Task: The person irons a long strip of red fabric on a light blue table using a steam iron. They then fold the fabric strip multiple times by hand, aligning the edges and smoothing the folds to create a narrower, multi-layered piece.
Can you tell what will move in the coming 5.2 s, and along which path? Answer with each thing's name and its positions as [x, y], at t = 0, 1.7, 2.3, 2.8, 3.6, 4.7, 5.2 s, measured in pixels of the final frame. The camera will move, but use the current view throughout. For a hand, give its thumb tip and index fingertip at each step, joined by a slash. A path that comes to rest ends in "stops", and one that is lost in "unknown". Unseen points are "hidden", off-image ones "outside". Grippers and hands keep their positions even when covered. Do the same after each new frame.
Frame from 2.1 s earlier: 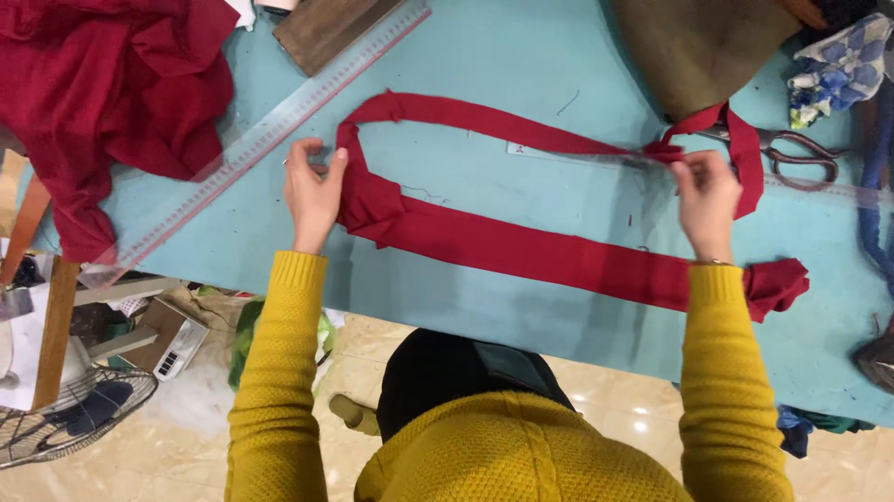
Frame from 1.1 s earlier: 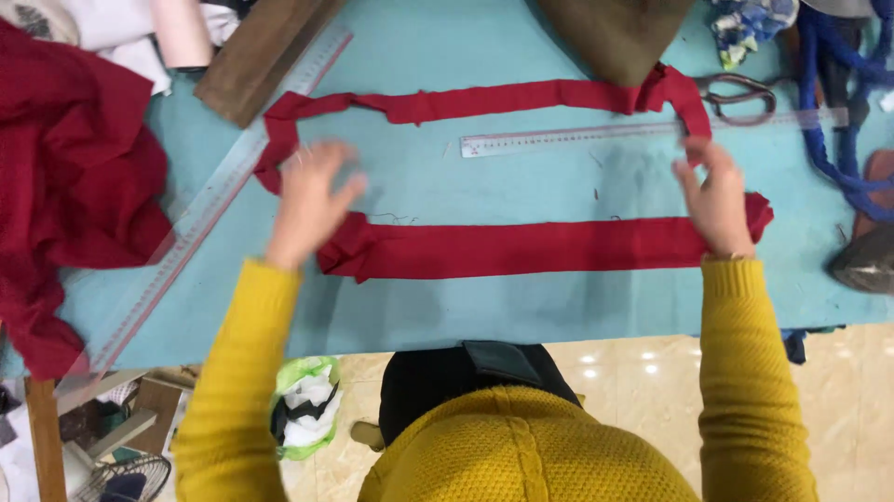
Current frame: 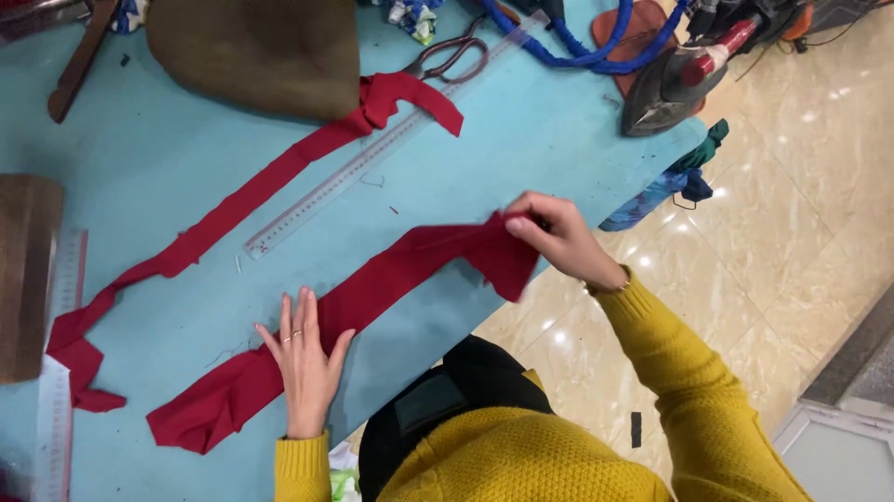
wide red fabric strip: [356, 300] [428, 262] [337, 313] [334, 322] [332, 319] [332, 319] [377, 284]
left hand: [352, 331]/[311, 291] [226, 408]/[219, 405] outside [184, 491]/[185, 489] [355, 366]/[335, 354] [345, 369]/[320, 367] outside
right hand: [509, 219]/[507, 227] [655, 138]/[642, 109] [615, 125]/[592, 100] [565, 165]/[566, 153] [725, 50]/[769, 47] [573, 145]/[590, 120] unknown

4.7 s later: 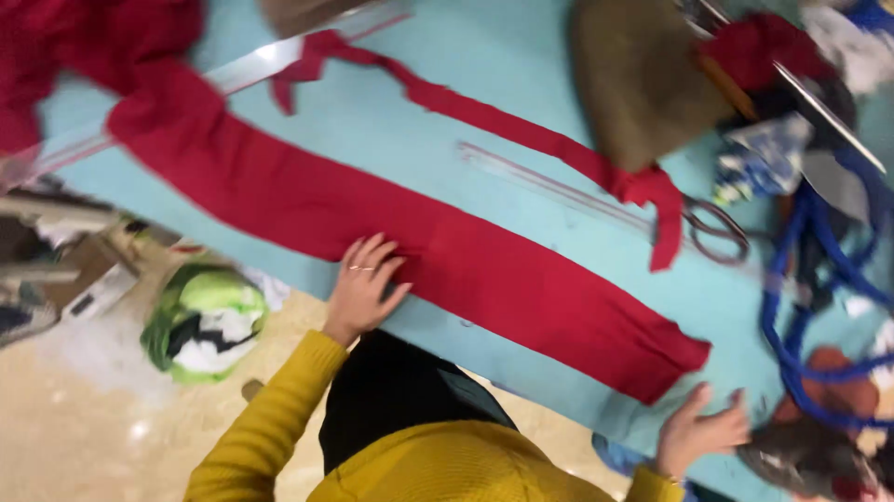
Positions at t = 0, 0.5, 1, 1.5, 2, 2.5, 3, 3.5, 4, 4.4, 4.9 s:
narrow red fabric strip: [510, 127] [510, 127] [510, 127] [510, 127] [510, 127] [510, 127] [510, 127] [510, 127] [510, 127] [523, 135] [550, 179]
wide red fabric strip: [440, 251] [485, 271] [524, 288] [536, 297] [536, 297] [525, 296] [506, 280] [452, 238] [460, 249] stops
long wide clear ruler: [230, 78] [230, 78] [230, 78] [228, 67] [223, 55] [215, 67] stops
large crumpled red cloth: [91, 42] [91, 42] [91, 42] outside outside [145, 10] stops
left hand: [410, 282]/[403, 260] [247, 215]/[236, 199] [185, 141]/[164, 119] [150, 66]/[134, 45] [147, 63]/[127, 39] [195, 104]/[186, 105] [181, 87]/[170, 94] [129, 74]/[95, 57] [191, 145]/[173, 117] [282, 155]/[267, 123] [540, 381]/[547, 358]

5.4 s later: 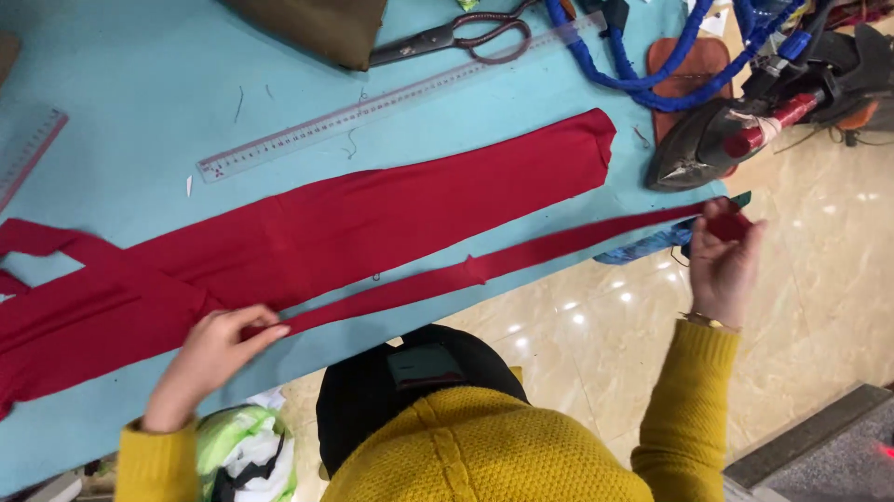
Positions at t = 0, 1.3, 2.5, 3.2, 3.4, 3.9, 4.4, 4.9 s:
narrow red fabric strip: [279, 328] [279, 325] [251, 358] [290, 328] [297, 327] [292, 332] [294, 324] [313, 323]
left hand: [287, 332]/[278, 336] outside outside outside outside outside outside outside
right hand: [765, 223]/[733, 205] [221, 352]/[203, 332] [209, 387]/[189, 363] [301, 327]/[307, 324] [298, 330]/[303, 325] [317, 329]/[322, 318] [335, 292]/[334, 287] [428, 259]/[427, 243]

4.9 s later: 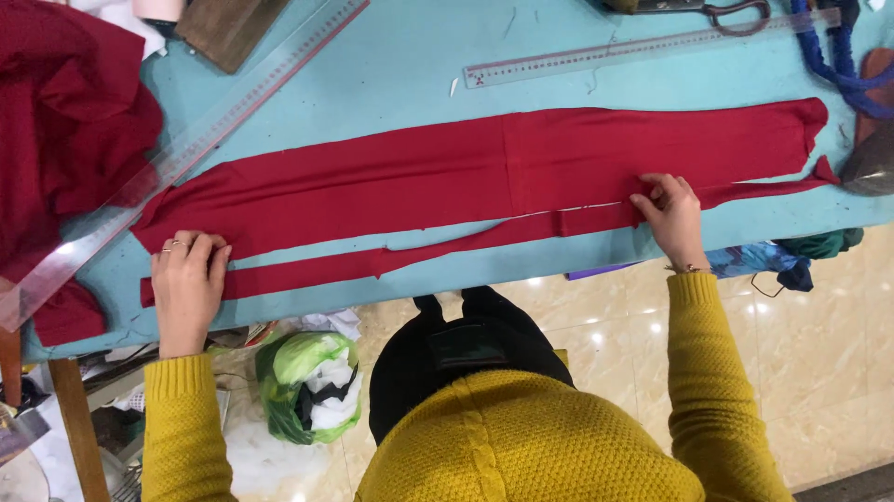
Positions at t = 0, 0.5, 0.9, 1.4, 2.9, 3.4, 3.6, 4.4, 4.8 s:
wide red fabric strip: [514, 163] [515, 165] [547, 187] [554, 164] [499, 128] [506, 121] [509, 121] [475, 133] [457, 140]
left hand: [226, 248]/[220, 247] [227, 247]/[218, 249] [126, 221]/[130, 227] [151, 180]/[148, 184] [152, 225]/[124, 228] [180, 233]/[140, 239] [178, 259]/[138, 263] unknown
right hand: [635, 196]/[641, 180] [634, 188]/[639, 185] [670, 171]/[698, 150] [827, 107]/[828, 119] [786, 132]/[802, 135] [750, 135]/[775, 136] [779, 144]/[802, 131] [778, 161]/[776, 154] [797, 103]/[777, 125]

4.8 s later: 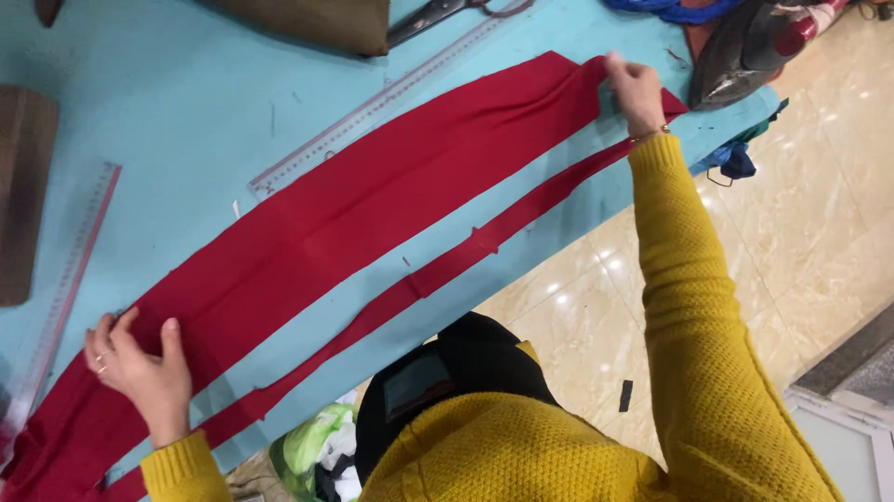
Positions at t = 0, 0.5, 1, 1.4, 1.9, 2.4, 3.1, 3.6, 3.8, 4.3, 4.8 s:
narrow red fabric strip: [356, 328] [356, 328] [356, 328] [356, 328] [356, 328] [356, 328] [361, 326] [359, 325] [356, 320] [292, 336] [280, 349]
wide red fabric strip: [286, 248] [292, 247] [296, 241] [301, 238] [306, 238] stops
left hand: [166, 324]/[133, 318] [183, 305]/[152, 298] [180, 302]/[155, 297] [186, 299]/[156, 296] [183, 299]/[147, 296] [182, 300]/[145, 298] [352, 325]/[342, 327] [350, 331]/[344, 336] [341, 329]/[335, 333] [269, 345]/[261, 353] [264, 357]/[252, 359]
right hand: [616, 50]/[610, 78] [639, 69]/[630, 59] [606, 74]/[615, 75] [622, 92]/[625, 86] [589, 55]/[601, 49] [596, 32]/[602, 15] [617, 144]/[621, 131] [613, 150]/[619, 151] [611, 150]/[617, 150] [616, 172]/[620, 158] [621, 139]/[622, 134]

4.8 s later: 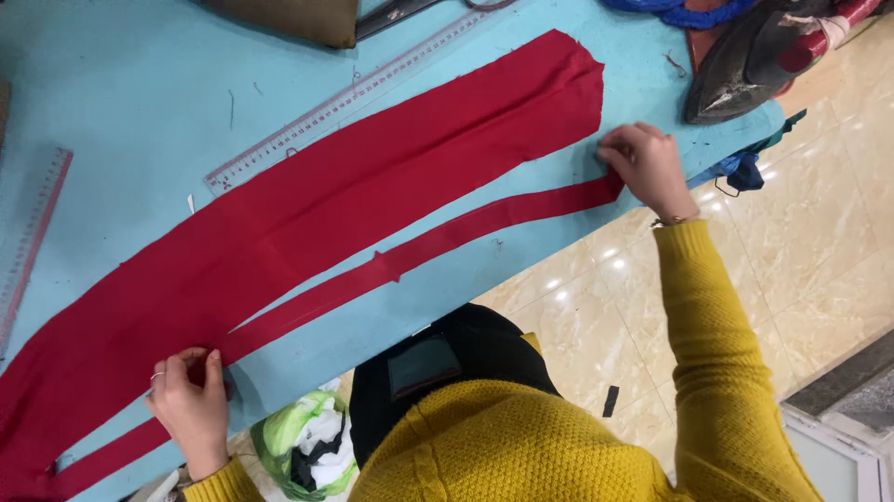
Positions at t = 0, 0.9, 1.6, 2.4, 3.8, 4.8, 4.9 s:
narrow red fabric strip: [235, 346] [239, 340] [254, 322] [235, 295] [224, 303] [236, 317] [246, 327]
left hand: [215, 354]/[202, 356] [286, 315]/[257, 302] [274, 310]/[264, 309] [239, 289]/[232, 277] [238, 300]/[230, 294] [209, 331]/[206, 330] [192, 356]/[195, 348]
right hand: [601, 151]/[603, 146] [603, 123]/[602, 97] [626, 137]/[640, 149] [599, 131]/[604, 122] [595, 101]/[603, 90] [375, 252]/[360, 236] [377, 250]/[361, 235]

